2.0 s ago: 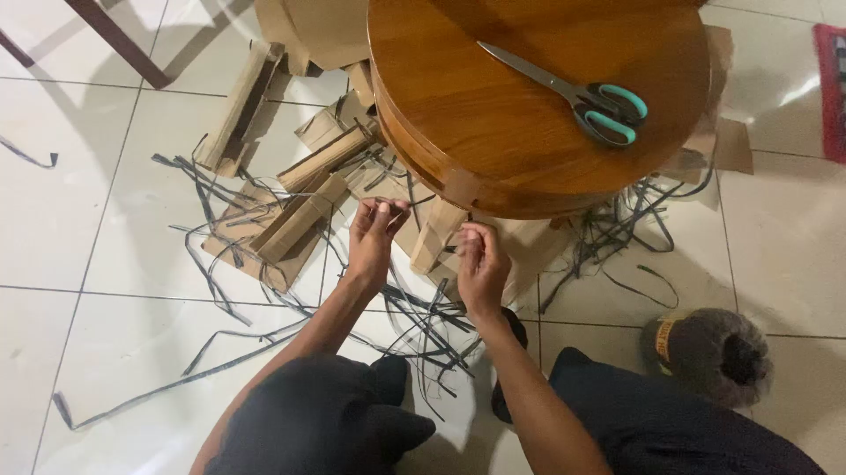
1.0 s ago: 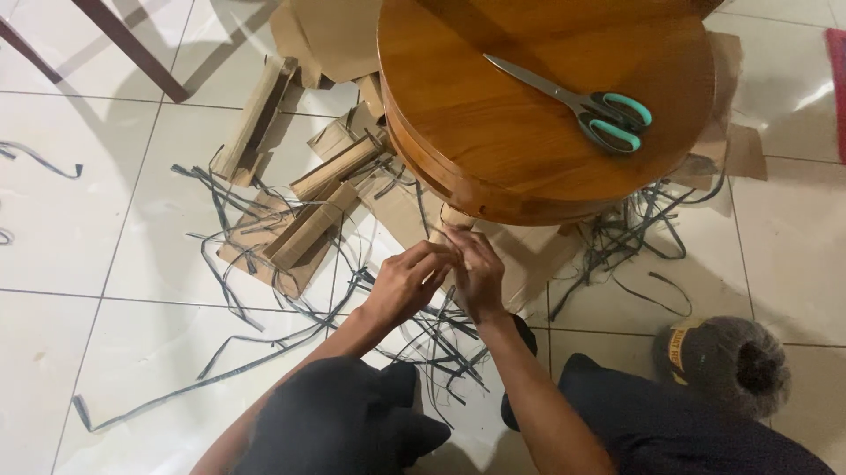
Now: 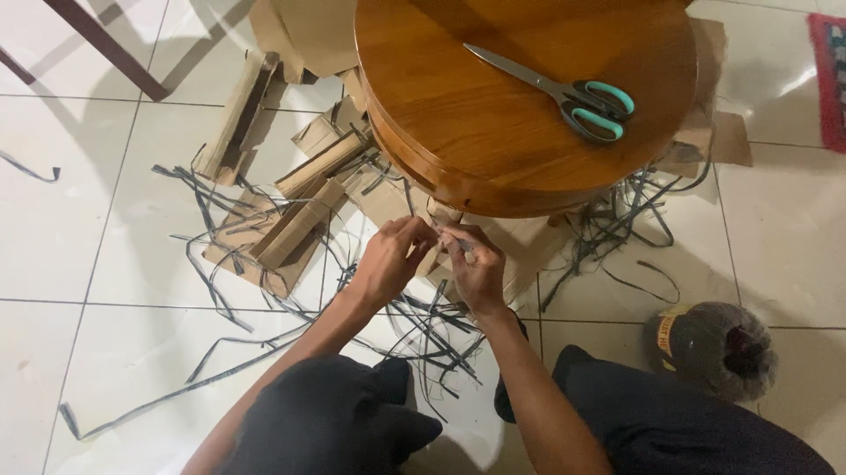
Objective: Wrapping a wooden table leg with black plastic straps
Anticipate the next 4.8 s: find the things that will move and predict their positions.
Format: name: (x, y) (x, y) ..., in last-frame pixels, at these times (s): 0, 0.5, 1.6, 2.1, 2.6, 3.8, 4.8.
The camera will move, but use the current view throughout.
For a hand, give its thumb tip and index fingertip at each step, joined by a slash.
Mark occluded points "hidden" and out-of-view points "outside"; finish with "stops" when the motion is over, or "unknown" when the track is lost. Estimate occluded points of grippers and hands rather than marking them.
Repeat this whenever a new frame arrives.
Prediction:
left hand: (432, 246)/(434, 239) (439, 241)/(435, 230) (442, 232)/(438, 232) (416, 221)/(415, 225) (421, 225)/(421, 223) (436, 232)/(431, 232) (439, 240)/(442, 238)
right hand: (445, 234)/(438, 231) (444, 242)/(442, 237) (457, 238)/(458, 240) (485, 236)/(481, 245) (485, 234)/(471, 236) (456, 241)/(455, 238) (436, 251)/(437, 251)

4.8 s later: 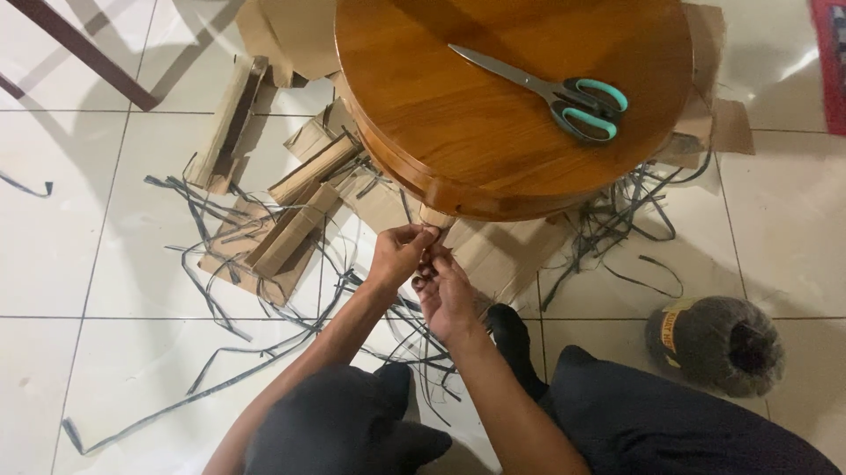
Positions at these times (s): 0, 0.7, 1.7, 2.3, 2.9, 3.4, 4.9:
left hand: (435, 240)/(438, 238) (433, 239)/(438, 238) (436, 241)/(439, 239) (433, 241)/(432, 238) (431, 243)/(431, 240) (434, 240)/(438, 240) (376, 236)/(392, 237)
right hand: (432, 251)/(433, 252) (430, 257)/(429, 252) (446, 238)/(444, 241) (442, 243)/(444, 239) (445, 242)/(450, 240) (443, 243)/(447, 239) (479, 254)/(483, 253)

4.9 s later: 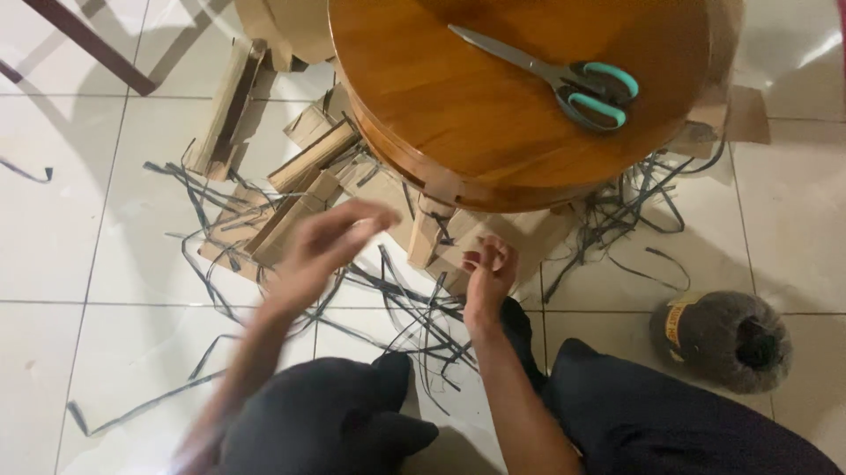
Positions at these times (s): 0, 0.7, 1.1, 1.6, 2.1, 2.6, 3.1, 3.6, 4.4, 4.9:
black plastic strap: hidden hidden (425, 291) (419, 256) (432, 268) (444, 212) (418, 208) (427, 243) (422, 243) (430, 235)
left hand: (377, 224)/(394, 226) (154, 349)/(132, 306) (189, 352)/(177, 312) (317, 334)/(315, 310) (391, 268)/(393, 259) (427, 180)/(433, 181) (395, 206)/(402, 206) (411, 240)/(409, 238) (434, 268)/(436, 270) (422, 235)/(425, 223)
right hand: (487, 243)/(490, 242) (417, 293)/(423, 289) (419, 289)/(423, 291) (423, 271)/(424, 277) (501, 217)/(494, 224) (464, 218)/(466, 227) (462, 227)/(461, 221) (454, 250)/(448, 236) (429, 243)/(421, 231) (433, 244)/(426, 240)

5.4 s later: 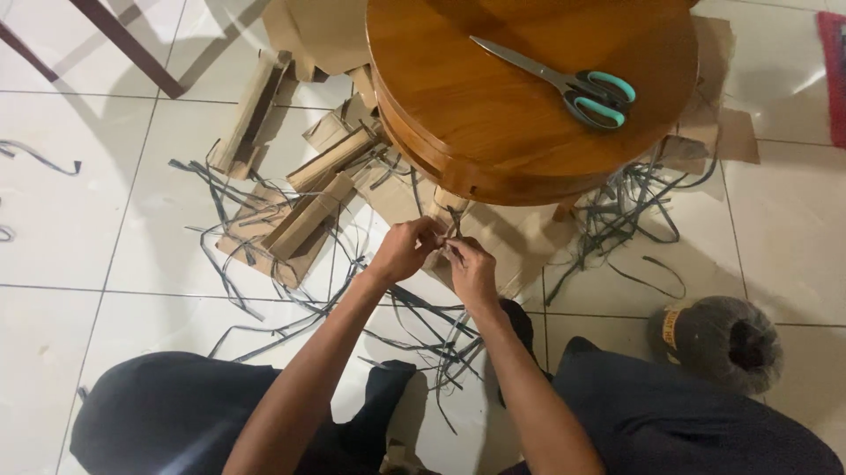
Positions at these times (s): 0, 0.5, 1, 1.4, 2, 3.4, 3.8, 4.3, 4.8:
left hand: (438, 242)/(437, 236) (434, 256)/(436, 246) (434, 258)/(439, 236) (445, 248)/(437, 245) (421, 237)/(427, 247) (437, 230)/(441, 236) (447, 242)/(443, 245) stops
right hand: (447, 251)/(445, 245) (445, 248)/(440, 242) (454, 249)/(452, 245) (456, 260)/(455, 248) (471, 241)/(469, 248) (464, 238)/(461, 242) (468, 242)/(460, 246) (449, 256)/(437, 259) (454, 240)/(465, 229)

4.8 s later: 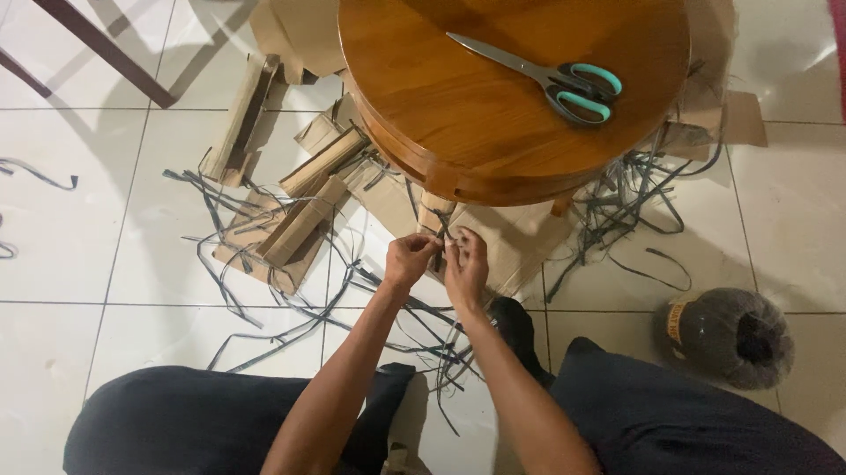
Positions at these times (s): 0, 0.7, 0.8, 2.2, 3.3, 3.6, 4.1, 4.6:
right hand: (445, 240)/(456, 228) (387, 284)/(389, 265) (437, 256)/(438, 240) (444, 248)/(443, 249) (453, 251)/(452, 249) (450, 245)/(450, 250) (444, 240)/(449, 242) (446, 245)/(438, 238)

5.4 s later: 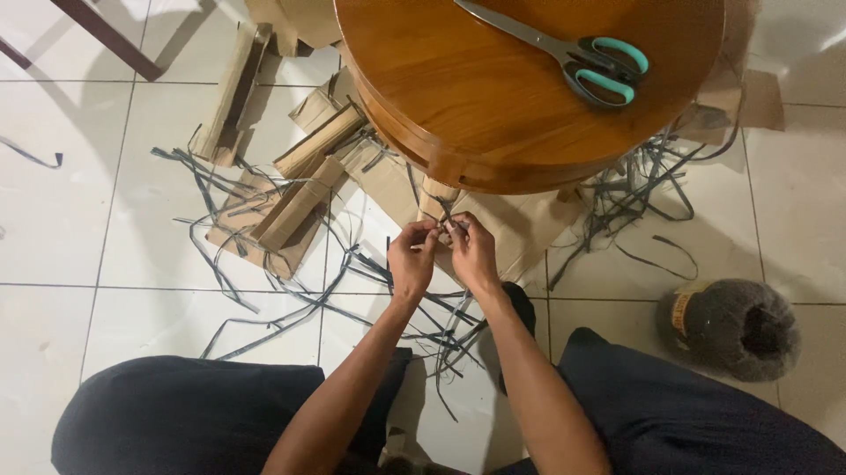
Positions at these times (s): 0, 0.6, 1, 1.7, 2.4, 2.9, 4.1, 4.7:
left hand: (435, 234)/(435, 227) (442, 236)/(439, 232) (441, 236)/(439, 233) (437, 231)/(440, 235) (449, 235)/(447, 236) (442, 228)/(442, 234) (423, 303)/(421, 300) (413, 293)/(418, 284)
right hand: (448, 226)/(445, 226) (445, 226)/(447, 240) (455, 222)/(449, 225) (468, 219)/(461, 226) (460, 237)/(454, 242) (458, 251)/(453, 262) (422, 296)/(422, 300) (491, 278)/(481, 277)

